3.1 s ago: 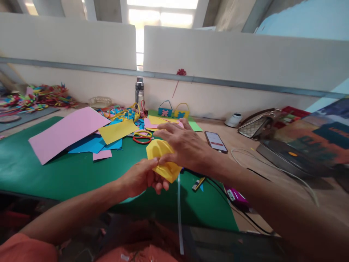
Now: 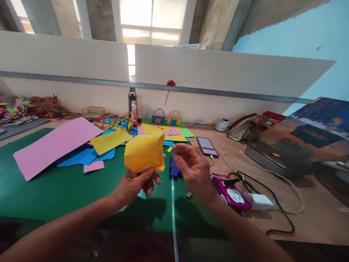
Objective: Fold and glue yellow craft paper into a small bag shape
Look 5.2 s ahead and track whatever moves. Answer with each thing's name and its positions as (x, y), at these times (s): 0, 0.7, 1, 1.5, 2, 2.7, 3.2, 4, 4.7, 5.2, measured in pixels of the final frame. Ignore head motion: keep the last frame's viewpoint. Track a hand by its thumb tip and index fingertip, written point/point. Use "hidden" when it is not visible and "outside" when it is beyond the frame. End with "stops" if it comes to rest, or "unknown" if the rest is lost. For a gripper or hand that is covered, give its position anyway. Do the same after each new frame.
folded yellow paper bag: (145, 153) (152, 160) (155, 161) (158, 167) (156, 164) (153, 160) (155, 163) (160, 172) (161, 180) (161, 184)
left hand: (156, 167)/(158, 178) (156, 179)/(156, 188) (153, 177)/(153, 184) (153, 177)/(152, 186) (161, 187)/(159, 191) (154, 176)/(157, 185) (157, 181)/(154, 185) (146, 182)/(151, 189) (144, 173)/(150, 175) (138, 176)/(145, 177)
right hand: (173, 156)/(174, 147) (171, 139)/(170, 144) (174, 147)/(172, 147) (168, 162)/(171, 163) (162, 152)/(168, 152) (178, 141)/(176, 145) (178, 147)/(176, 152) (181, 157)/(178, 160) (176, 176)/(171, 175) (175, 178)/(175, 178)

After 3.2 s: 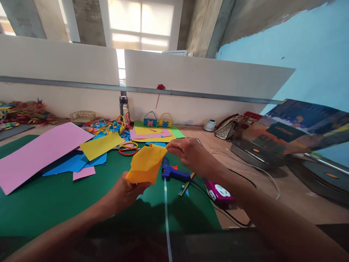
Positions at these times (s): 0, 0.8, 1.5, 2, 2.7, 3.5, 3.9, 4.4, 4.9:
folded yellow paper bag: (147, 164) (153, 174) (154, 181) (154, 185) (153, 183) (153, 153) (153, 156) (152, 158) (148, 157)
left hand: (149, 182)/(147, 187) (139, 184)/(144, 191) (137, 176)/(143, 177) (131, 179)/(138, 179) (131, 179)/(138, 180) (154, 161)/(159, 164) (152, 160)/(161, 166) (151, 160)/(159, 171) (153, 160)/(159, 165)
right hand: (168, 148)/(166, 153) (171, 157)/(168, 160) (168, 176)/(163, 176) (167, 179)/(168, 178) (165, 177)/(166, 173) (174, 147)/(171, 140) (170, 159)/(165, 152) (164, 175)/(156, 161) (167, 164)/(161, 160)

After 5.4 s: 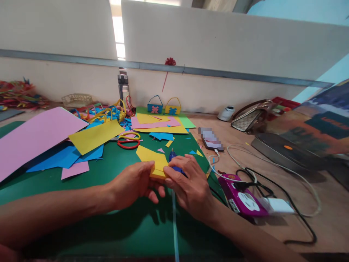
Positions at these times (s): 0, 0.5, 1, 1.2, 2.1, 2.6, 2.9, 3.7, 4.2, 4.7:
folded yellow paper bag: (153, 162) (154, 163) (154, 162) (155, 164) (155, 167) (159, 172) (166, 171) (158, 184) (148, 172) (141, 173)
left hand: (158, 162)/(169, 176) (159, 167)/(171, 179) (158, 163)/(172, 182) (159, 164)/(170, 185) (162, 168)/(165, 195) (165, 174)/(165, 216) (151, 180)/(153, 164) (160, 175)/(170, 179) (141, 166)/(151, 160) (136, 162)/(148, 157)
right hand: (170, 177)/(164, 171) (169, 176)/(165, 171) (182, 168)/(177, 165) (184, 169)/(175, 168) (179, 178)/(172, 172) (180, 183)/(170, 173) (185, 181)/(180, 173) (171, 187)/(170, 175) (182, 168)/(180, 159) (199, 175)/(179, 161)

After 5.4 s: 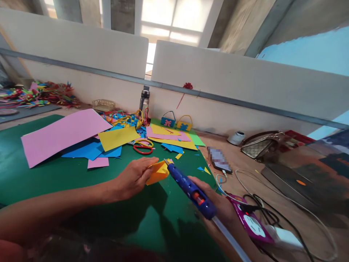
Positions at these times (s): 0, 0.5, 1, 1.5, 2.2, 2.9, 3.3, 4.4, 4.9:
folded yellow paper bag: (157, 172) (156, 180) (156, 180) (158, 180) (160, 178) (160, 178) (158, 181) (158, 182) (156, 167)
blue hot glue gun: (184, 186) (187, 200) (186, 200) (188, 201) (191, 199) (192, 199) (190, 202) (187, 205) (207, 172)
left hand: (154, 167)/(162, 165) (159, 167)/(159, 180) (158, 169)/(158, 181) (157, 170)/(158, 181) (156, 173)/(163, 176) (157, 174)/(165, 173) (157, 173)/(165, 175) (158, 173)/(162, 180) (152, 163)/(158, 163)

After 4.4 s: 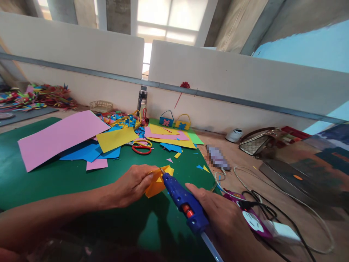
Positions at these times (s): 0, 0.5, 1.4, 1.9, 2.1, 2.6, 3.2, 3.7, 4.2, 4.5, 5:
folded yellow paper bag: (156, 182) (155, 167) (163, 180) (164, 183) (165, 185) (160, 165) (174, 162) (178, 162) stops
blue hot glue gun: (185, 203) (205, 170) (188, 168) (192, 166) stops
left hand: (156, 173)/(161, 180) (150, 163)/(157, 163) (150, 179)/(162, 170) (152, 182)/(164, 174) (152, 185)/(165, 175) (150, 169)/(158, 155) (167, 173)/(169, 155) (171, 176)/(174, 157) (171, 178)/(175, 158) (169, 181)/(175, 159) (166, 184)/(174, 160)
right hand: (197, 206)/(184, 186) (210, 179)/(205, 162) (201, 177)/(193, 163) (175, 177)/(169, 168) (174, 180)/(168, 173) (164, 196)/(157, 180) (169, 178)/(165, 176) (175, 172)/(170, 179) (176, 171)/(171, 179) stops

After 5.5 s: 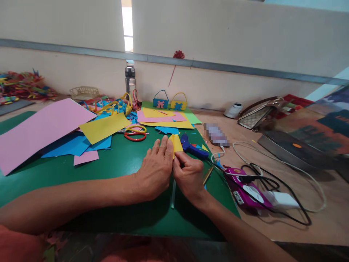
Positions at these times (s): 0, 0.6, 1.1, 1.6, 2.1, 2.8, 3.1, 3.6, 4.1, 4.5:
folded yellow paper bag: (175, 145) (175, 144) (174, 144) (176, 145) (179, 148) (179, 151) (171, 156) (166, 167) (163, 167) (167, 167)
left hand: (164, 168)/(171, 143) (162, 164)/(171, 143) (162, 163)/(171, 143) (165, 154)/(173, 141) (171, 150)/(175, 147) (172, 150)/(174, 150) (164, 147)/(168, 150) (158, 158)/(164, 161) (158, 158)/(161, 162) (158, 159)/(164, 161)
right hand: (174, 155)/(170, 164) (175, 156)/(172, 166) (175, 157)/(172, 167) (171, 159)/(165, 161) (172, 162)/(168, 155) (173, 167)/(167, 160) (196, 163)/(191, 159) (186, 169)/(178, 170) (186, 171)/(175, 172) (172, 178)/(175, 159)

